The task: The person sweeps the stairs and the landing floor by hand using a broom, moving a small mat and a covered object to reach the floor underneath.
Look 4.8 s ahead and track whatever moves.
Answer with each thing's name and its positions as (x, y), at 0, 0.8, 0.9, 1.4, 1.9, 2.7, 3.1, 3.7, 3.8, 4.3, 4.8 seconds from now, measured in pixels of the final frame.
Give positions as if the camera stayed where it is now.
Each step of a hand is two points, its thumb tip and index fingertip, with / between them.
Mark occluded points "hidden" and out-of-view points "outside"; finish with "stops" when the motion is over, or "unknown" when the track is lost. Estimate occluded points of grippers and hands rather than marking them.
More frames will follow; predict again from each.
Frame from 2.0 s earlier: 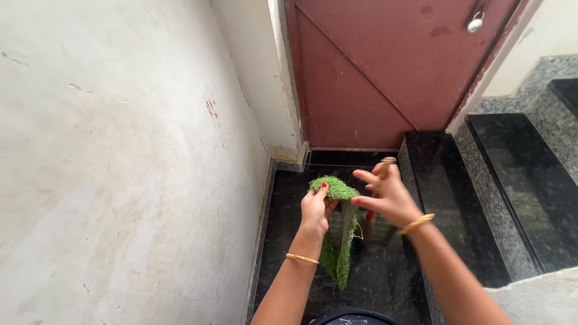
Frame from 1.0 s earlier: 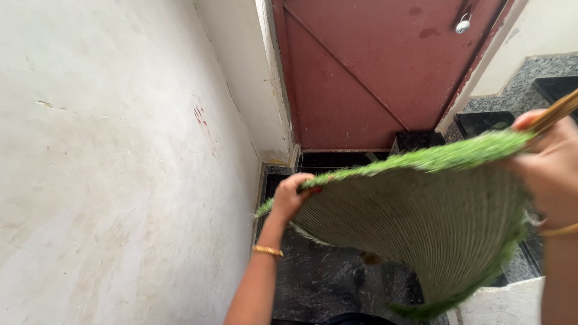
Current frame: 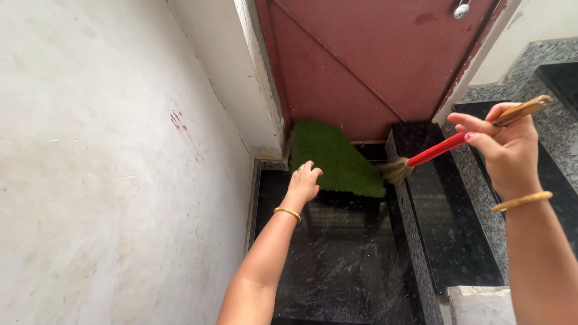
grass broom with red handle: (432, 153) (278, 225) (270, 222) (244, 218) (257, 199) (270, 233) (338, 227) (328, 233) (343, 229) (313, 239) (339, 257)
left hand: (316, 186)/(320, 173) (299, 223)/(302, 223) (295, 228)/(298, 226) (276, 241)/(277, 238) (245, 233)/(248, 226) (272, 256)/(277, 254) (322, 261)/(320, 253) (362, 285)/(368, 288) (365, 290)/(371, 295) (348, 295)/(352, 301) (345, 302)/(350, 310)
right hand: (473, 134)/(490, 119) (302, 298)/(299, 298) (315, 305)/(305, 302) (276, 278)/(274, 254) (281, 237)/(283, 237) (327, 262)/(325, 253) (377, 287)/(381, 278) (378, 317)/(380, 306) (380, 316)/(382, 305) (341, 312)/(341, 305) (340, 322)/(344, 318)

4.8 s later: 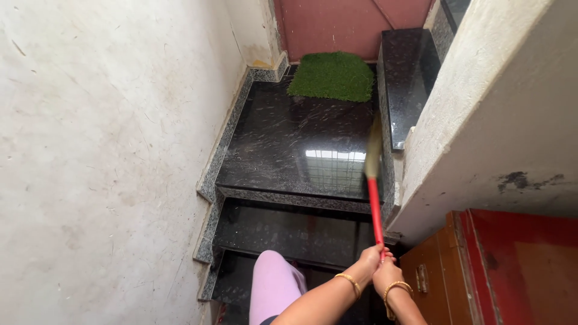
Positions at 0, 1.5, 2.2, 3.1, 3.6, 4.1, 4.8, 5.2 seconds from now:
grass broom with red handle: (373, 192) (375, 229) (350, 277) outside (363, 317) (327, 283) (343, 267) (320, 237)
left hand: (383, 239)/(390, 247) (357, 285)/(353, 289) outside/(325, 324) outside outside outside (325, 319)/(331, 314) (347, 310)/(343, 294)
right hand: (379, 260)/(383, 258) (334, 318)/(327, 323) outside outside outside outside outside outside

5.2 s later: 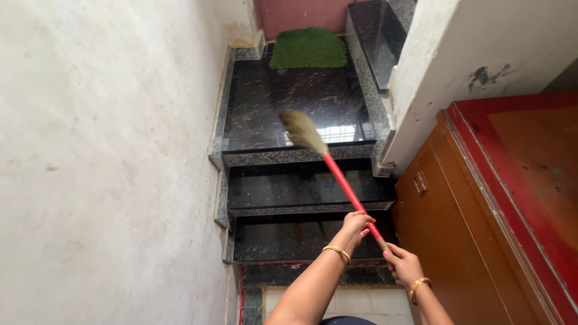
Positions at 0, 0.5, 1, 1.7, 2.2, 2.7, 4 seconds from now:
grass broom with red handle: (335, 170) (326, 169) (345, 145) (309, 148) (304, 109) (295, 131) (330, 112)
left hand: (373, 220)/(366, 211) (351, 218)/(352, 218) (344, 196)/(347, 197) (342, 178)/(343, 177) (342, 166)/(333, 163) (341, 169)/(334, 170) (388, 124)/(378, 124)
right hand: (386, 252)/(383, 244) (355, 240)/(353, 235) (375, 208)/(373, 210) (373, 194)/(368, 194) (339, 139)/(339, 141) (354, 138)/(356, 140) (427, 142)/(425, 137)

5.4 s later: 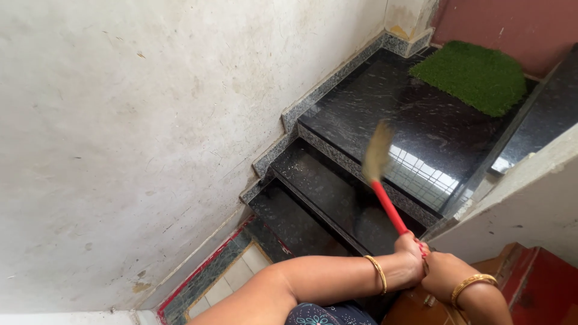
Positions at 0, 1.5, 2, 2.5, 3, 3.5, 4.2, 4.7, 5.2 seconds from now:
grass broom with red handle: (383, 196) (405, 131) (415, 161) (355, 140) (366, 142) (333, 124) (318, 183) (337, 175) (304, 210)
left hand: (412, 230)/(416, 242) (421, 201)/(415, 203) (417, 226)/(418, 221) (379, 191)/(376, 186) (376, 183)/(380, 186) (365, 170)/(379, 178) (369, 198)/(376, 198) (388, 200)/(392, 203) (369, 219)/(369, 222)
right hand: (427, 275)/(424, 272) (405, 217)/(400, 216) (403, 212)/(409, 213) (381, 188)/(387, 186) (473, 208)/(467, 190) (396, 181)/(393, 172) (415, 241)/(408, 222) (435, 259)/(434, 236) (412, 250)/(409, 237)

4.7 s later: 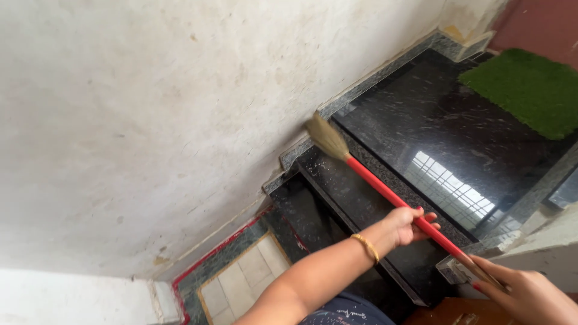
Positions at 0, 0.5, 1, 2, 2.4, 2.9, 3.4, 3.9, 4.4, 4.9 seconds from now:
grass broom with red handle: (368, 177) (326, 209) (383, 188) (377, 192) (389, 193) (379, 202) (381, 201) (357, 205) (350, 189) (351, 205)
left hand: (420, 210)/(423, 213) (393, 227)/(392, 229) (407, 230)/(403, 220) (408, 245)/(388, 237) (406, 254)/(388, 237) (393, 243)/(387, 241) (386, 242)/(382, 243) (374, 237)/(374, 240) (378, 250)/(374, 242) (378, 259)/(370, 243)
right hand: (475, 285)/(474, 260) (450, 271)/(446, 256) (457, 252)/(464, 248) (425, 243)/(428, 239) (430, 247)/(434, 243) (419, 247)/(422, 245) (418, 247)/(422, 246) (436, 250)/(439, 235) (420, 247)/(423, 238) (405, 265)/(409, 253)

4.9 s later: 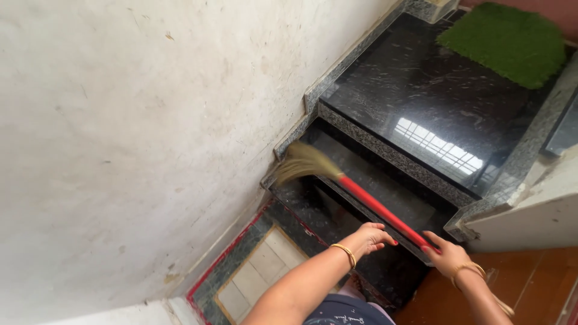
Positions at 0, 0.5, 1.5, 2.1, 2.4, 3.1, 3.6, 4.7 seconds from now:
grass broom with red handle: (359, 192) (327, 203) (397, 237) (387, 265) (405, 291) (384, 268) (388, 248) (392, 181)
left hand: (395, 243)/(384, 227) (373, 248)/(353, 242) (375, 271)/(379, 276) (375, 288)/(375, 297) (379, 301)/(374, 311) (376, 286)/(378, 297) (383, 270)/(386, 284) (426, 271)/(414, 260)
right hand: (423, 246)/(426, 232) (363, 264)/(360, 261) (366, 292)/(363, 300) (369, 303)/(370, 309) (373, 319)/(373, 323) (371, 315)/(370, 321) (378, 299)/(379, 302) (456, 246)/(464, 230)

